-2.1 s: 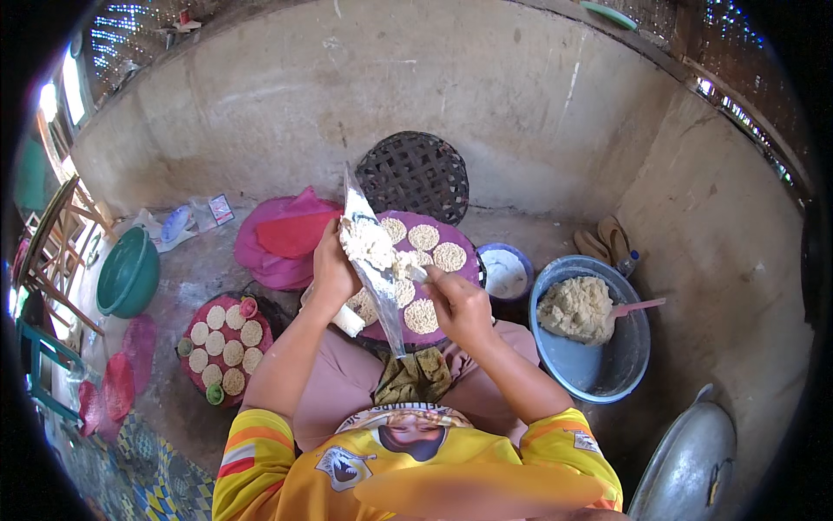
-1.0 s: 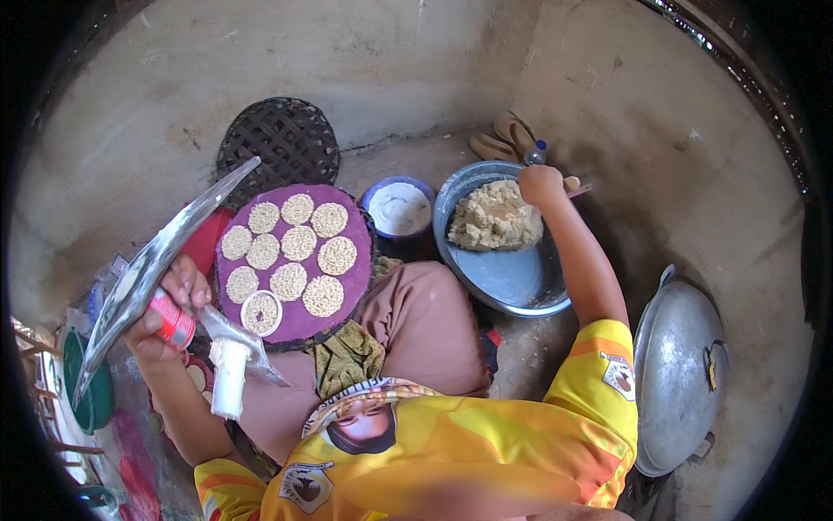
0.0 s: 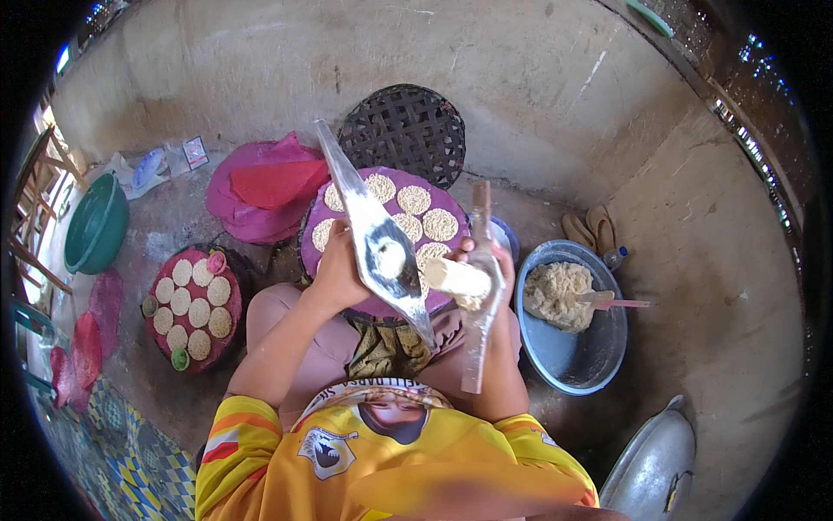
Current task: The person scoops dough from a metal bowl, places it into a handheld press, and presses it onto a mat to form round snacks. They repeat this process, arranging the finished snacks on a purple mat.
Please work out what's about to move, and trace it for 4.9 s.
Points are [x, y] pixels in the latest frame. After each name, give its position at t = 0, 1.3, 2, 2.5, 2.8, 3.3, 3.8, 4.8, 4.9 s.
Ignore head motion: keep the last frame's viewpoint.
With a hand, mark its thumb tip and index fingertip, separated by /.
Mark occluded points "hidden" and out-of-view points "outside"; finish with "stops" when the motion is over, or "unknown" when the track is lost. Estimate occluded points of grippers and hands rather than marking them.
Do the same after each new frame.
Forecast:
metal dough press with red cylinder: [384, 254] [398, 257] [379, 263] [329, 256] [246, 231] [232, 216] [281, 244] stops
wooden press plunger with white piston: [476, 283] [458, 247] [417, 240] [353, 227] [278, 205] [260, 207] [307, 247] hidden hidden
white ring mold: [342, 272] [342, 272] [342, 272] [342, 272] [346, 272] [343, 274] [375, 263] [472, 361] [472, 361]
left hand: [390, 269]/[387, 237] [386, 289]/[472, 321] [377, 283]/[430, 300] [356, 287]/[365, 298] [250, 259]/[311, 229] [231, 232]/[280, 226] [279, 254]/[308, 265] [267, 418]/[264, 406] [268, 429]/[266, 422]
right hand: [498, 246]/[468, 240] [421, 171]/[404, 147] [369, 190]/[371, 190] [377, 217]/[356, 235] [381, 270]/[364, 235] [359, 305]/[359, 237] [379, 299]/[402, 223] [501, 323]/[507, 301] [503, 329]/[508, 311]

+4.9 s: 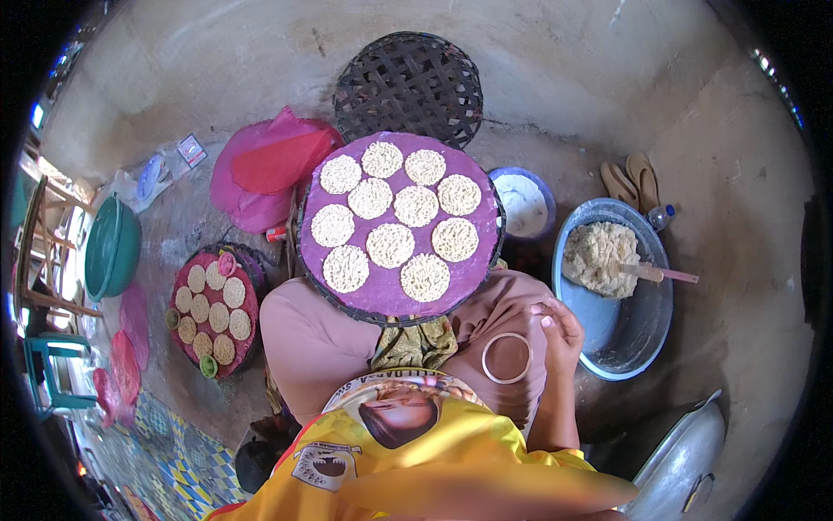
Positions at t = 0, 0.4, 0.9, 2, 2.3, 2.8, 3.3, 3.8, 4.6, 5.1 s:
tray with purple mat and round snacks: [400, 225] [400, 225] [400, 225] [405, 216] [405, 214] [198, 287] [217, 319] [216, 316] [213, 297] [213, 297]
left hand: [302, 426]/[300, 417] [297, 409]/[298, 403] [298, 410]/[300, 407] [297, 223]/[299, 219] [306, 223]/[314, 219] [146, 348]/[157, 334] [174, 378]/[190, 364] [175, 371]/[190, 365] [366, 242]/[377, 220] [419, 237]/[408, 217]
right hand: [541, 321]/[547, 300] [521, 329]/[524, 310] [474, 340]/[477, 331] [507, 214]/[514, 202] [511, 210]/[513, 193] [272, 233]/[263, 209] [273, 275]/[267, 253] [265, 269]/[266, 252] [558, 287]/[558, 281] [536, 310]/[538, 303]

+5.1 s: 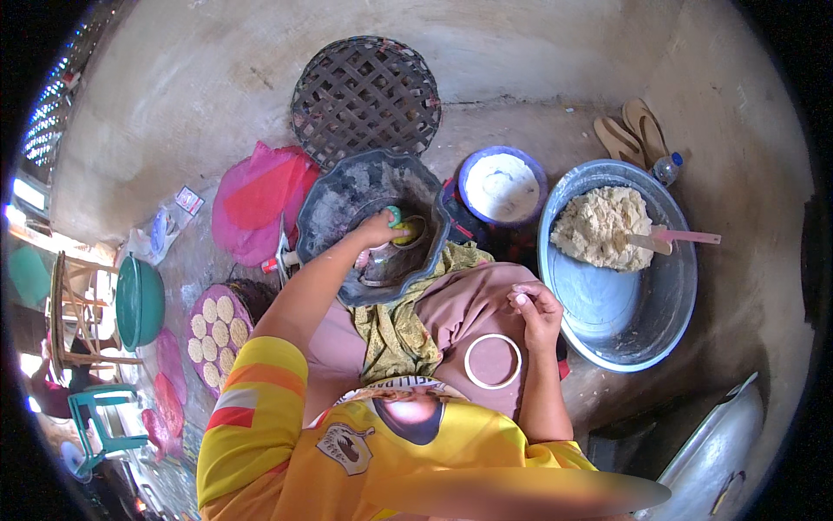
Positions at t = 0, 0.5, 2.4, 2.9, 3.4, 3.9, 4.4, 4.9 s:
small yellow cup: [405, 233] [381, 228] [354, 262] [352, 263] [356, 253] [371, 234] stops
small green cup: [392, 216] [392, 216] [392, 216] [392, 216] [392, 216] [388, 216] [391, 203] [372, 215]
left hand: [401, 238]/[390, 219] [392, 222]/[382, 218] [352, 264]/[375, 246] [351, 264]/[361, 252] [365, 258]/[367, 251] [396, 219]/[371, 216] [398, 212]/[385, 181] [361, 236]/[353, 222]

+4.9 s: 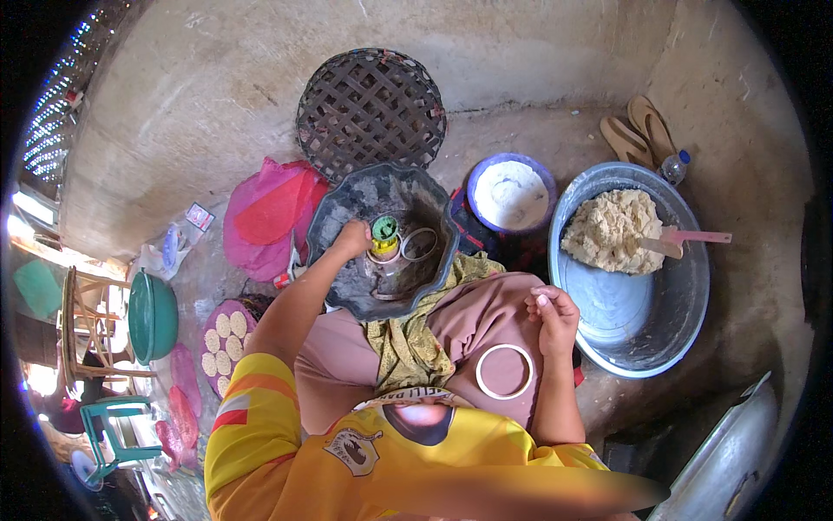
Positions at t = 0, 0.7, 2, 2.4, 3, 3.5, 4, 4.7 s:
small yellow cup: [384, 247] [386, 250] [221, 390] [252, 397] [213, 380] stops
small green cup: [384, 229] [391, 224] [224, 386] [257, 390] [215, 376] [218, 319] [232, 302] [232, 308]
small orange cup: hidden hidden [217, 398] [250, 405] stops
left hand: [373, 250]/[365, 237] [400, 230]/[376, 207] [239, 389]/[224, 380] [272, 395]/[252, 388] [228, 376]/[209, 380] [232, 317]/[211, 314] [244, 295]/[218, 287] [263, 227]/[281, 231]
right hand: [538, 298]/[535, 293] [541, 299]/[535, 295] [561, 270]/[556, 265] [562, 265]/[559, 261] [567, 263]/[564, 260] [568, 260]/[567, 262] [567, 270]/[567, 272] [445, 119]/[456, 120]

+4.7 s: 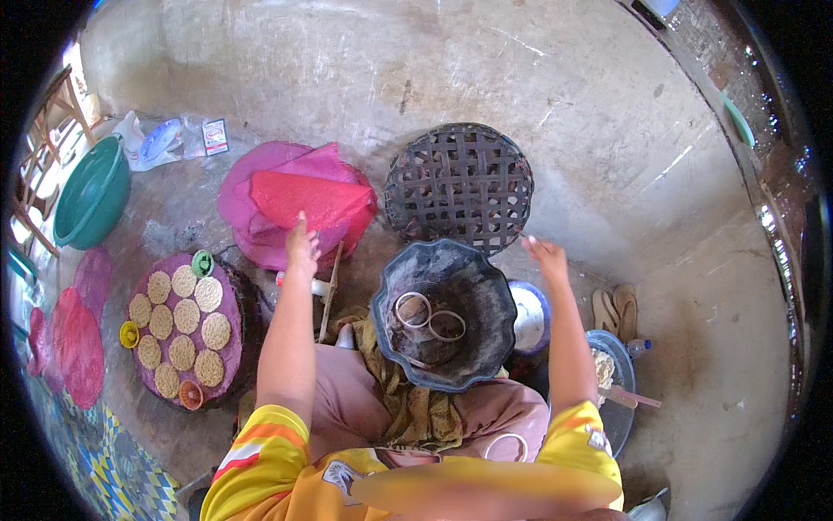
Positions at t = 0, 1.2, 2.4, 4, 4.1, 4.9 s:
dark woven bamboo tray: [458, 189] [509, 268] [427, 341] [427, 341] [427, 341] [434, 329]
red mesh mat: [310, 201] [310, 198] [306, 196] [448, 273] [447, 274] [443, 310]
left hand: [301, 211]/[304, 224] [319, 231]/[318, 216] [325, 218]/[322, 201] [376, 251]/[381, 239] [372, 256]/[376, 243] [384, 339]/[361, 292]
right hand: [528, 242]/[527, 245] [594, 335]/[586, 330] [547, 387]/[571, 369] [494, 471]/[507, 455] [494, 473]/[505, 457] [508, 453]/[515, 450]

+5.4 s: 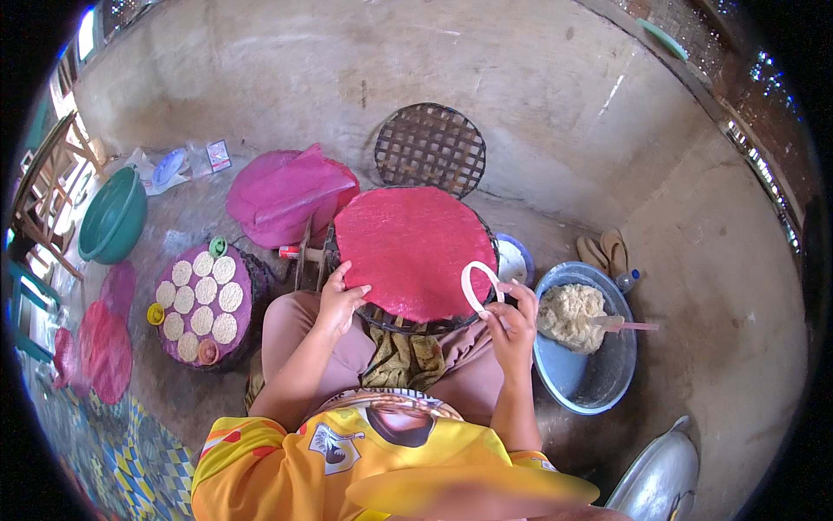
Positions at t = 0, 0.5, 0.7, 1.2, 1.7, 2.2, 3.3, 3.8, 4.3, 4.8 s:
metal dough press with red cylinder: [301, 253] [301, 253] [299, 252] [305, 261] [259, 203] [412, 257] [413, 280] [403, 263] [409, 283] [409, 278]
wooden press plunger with white piston: [319, 257] [319, 257] [322, 255] [327, 265] [289, 195] [454, 293] [449, 262] [436, 245] [439, 268] [437, 268]
white ring mold: [482, 288] [409, 283] [394, 283] [377, 284] stops
left hand: [366, 289]/[351, 264] [330, 276]/[318, 259] [289, 245]/[288, 226] [296, 261]/[299, 255] [261, 208]/[255, 198] [393, 263]/[380, 226] [414, 295]/[444, 301] [404, 273]/[432, 286] [417, 299]/[440, 318] [418, 293]/[433, 312]
right hand: [485, 316]/[491, 311] [415, 306]/[418, 299] [402, 306]/[404, 299] [400, 308]/[401, 298] [435, 284]/[439, 262] [466, 219]/[468, 134] [403, 209]/[407, 217] [379, 171]/[395, 192] [373, 199]/[392, 215] [374, 189]/[394, 196]

